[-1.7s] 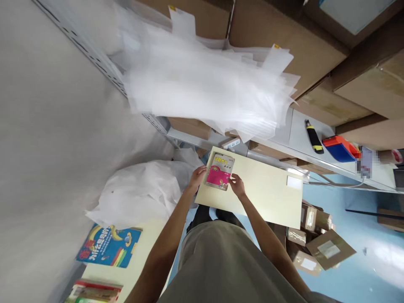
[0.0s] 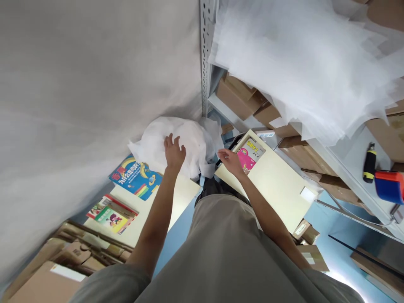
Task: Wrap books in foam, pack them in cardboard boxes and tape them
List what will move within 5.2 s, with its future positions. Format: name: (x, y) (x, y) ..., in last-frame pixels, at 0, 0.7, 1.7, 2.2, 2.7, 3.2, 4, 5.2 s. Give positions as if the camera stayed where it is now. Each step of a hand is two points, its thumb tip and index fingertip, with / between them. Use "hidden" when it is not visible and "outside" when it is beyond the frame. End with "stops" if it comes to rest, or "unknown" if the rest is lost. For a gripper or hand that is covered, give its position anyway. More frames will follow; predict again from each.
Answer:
white foam sheet: hidden (170, 144) (164, 149) (170, 146) (172, 141) (152, 142) (154, 132) (168, 123)
left hand: (187, 144)/(183, 138) (188, 151)/(193, 144) (168, 163)/(165, 159) (176, 161)/(168, 151) (160, 155)/(161, 146) (153, 152)/(157, 148) (156, 144)/(124, 138) (176, 153)/(170, 151)
right hand: (218, 153)/(217, 153) (199, 156)/(199, 150) (189, 149)/(188, 151) (192, 149)/(191, 151) (189, 149)/(188, 151) (159, 147)/(156, 145) (170, 117)/(171, 119) (203, 105)/(202, 111)

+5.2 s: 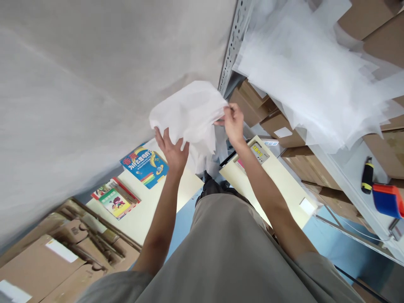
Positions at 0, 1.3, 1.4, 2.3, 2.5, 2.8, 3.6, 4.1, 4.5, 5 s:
white foam sheet: (189, 114) (301, 165) (305, 172) (318, 210) (324, 217) (309, 211) (275, 192) (263, 190) stops
left hand: (191, 142)/(185, 140) (263, 157)/(260, 155) (269, 163)/(267, 161) (294, 197)/(289, 192) (292, 198)/(285, 186) (296, 196)/(292, 191) (260, 157)/(259, 161) (252, 159)/(251, 161) (250, 156)/(249, 158) (270, 195)/(270, 183)
right hand: (224, 101)/(221, 107) (324, 189)/(319, 187) (327, 196)/(321, 193) (344, 235)/(339, 231) (348, 239)/(344, 236) (354, 248)/(351, 243) (290, 216)/(284, 211) (275, 211)/(276, 206) (281, 217)/(287, 213) (267, 195)/(274, 188)

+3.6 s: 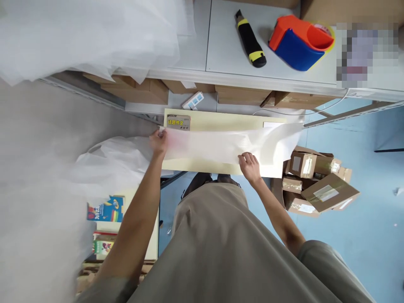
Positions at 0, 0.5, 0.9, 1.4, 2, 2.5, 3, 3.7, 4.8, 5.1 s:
pink and grey book: (178, 129) (178, 129) (178, 129) (178, 129) (178, 129) (178, 129) (178, 129) (175, 133) (248, 152) (255, 152)
left hand: (166, 131)/(164, 137) (170, 136)/(170, 140) (167, 135)/(167, 139) (216, 153)/(212, 141) (189, 146)/(190, 141) (176, 144)/(178, 144) (173, 144)/(174, 145) (168, 135)/(166, 140) (241, 150)/(238, 156) (250, 151)/(246, 156)
right hand: (243, 159)/(237, 158) (237, 163)/(240, 156) (253, 161)/(259, 152) (220, 154)/(224, 141) (221, 153)/(233, 137) (191, 151)/(196, 144) (187, 151)/(192, 150) (187, 150)/(192, 149) (256, 155)/(250, 155) (260, 154)/(253, 157)

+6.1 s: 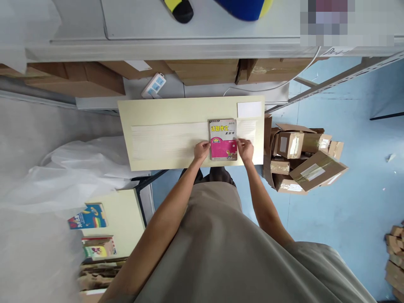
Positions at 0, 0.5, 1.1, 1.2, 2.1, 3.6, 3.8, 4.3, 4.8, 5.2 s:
pink and grey book: (223, 140) (223, 140) (222, 140) (222, 139) (223, 140) (194, 141) stops
white foam sheet: (191, 141) (189, 144) (186, 143) (186, 142) (184, 142) (164, 139) (166, 140) (164, 140) (169, 140) (167, 141)
left hand: (210, 144)/(212, 144) (210, 144)/(211, 143) (212, 144)/(212, 142) (215, 145)/(212, 143) (224, 148)/(213, 141) (196, 158)/(194, 156) (189, 159)/(189, 158) (175, 158)/(175, 148) (179, 153)/(179, 144) (181, 154)/(184, 148)
right hand: (236, 138)/(237, 141) (249, 142)/(251, 145) (225, 145)/(222, 146) (224, 144)/(221, 144) unknown

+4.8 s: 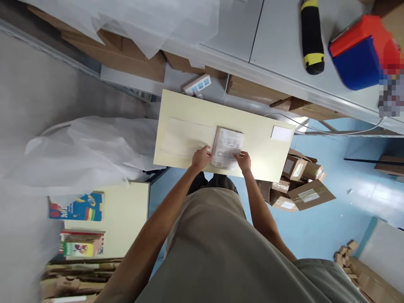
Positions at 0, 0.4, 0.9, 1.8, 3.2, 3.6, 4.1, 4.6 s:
pink and grey book: (227, 149) (226, 150) (210, 147) (197, 143) (198, 144) (198, 142) (198, 142) (203, 142)
white foam sheet: (207, 142) (207, 143) (199, 143) (192, 143) (193, 142) (198, 141) (198, 139) (203, 139)
left hand: (212, 156)/(212, 147) (213, 157)/(215, 152) (193, 152)/(191, 150) (171, 145)/(170, 143) (175, 145)/(172, 146) (191, 150)/(195, 152) (186, 149)/(190, 144) (181, 133)/(192, 145)
right hand: (234, 154)/(239, 152) (232, 151)/(238, 154) (207, 148)/(212, 147) (206, 151)/(212, 148) (205, 151)/(212, 148) (206, 152)/(211, 148) (194, 156)/(191, 150) (186, 150)/(196, 147)

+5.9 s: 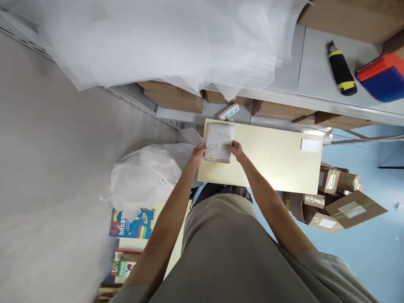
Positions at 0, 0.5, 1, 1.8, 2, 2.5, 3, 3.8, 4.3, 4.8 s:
left hand: (209, 147)/(209, 143) (206, 164)/(202, 158) (227, 196)/(220, 189) outside/(205, 287) outside outside outside outside outside outside
right hand: (224, 143)/(228, 144) (232, 149)/(233, 146) (241, 179)/(238, 177) (221, 289)/(218, 268) outside outside outside outside/(147, 302) outside (166, 296)/(165, 292)

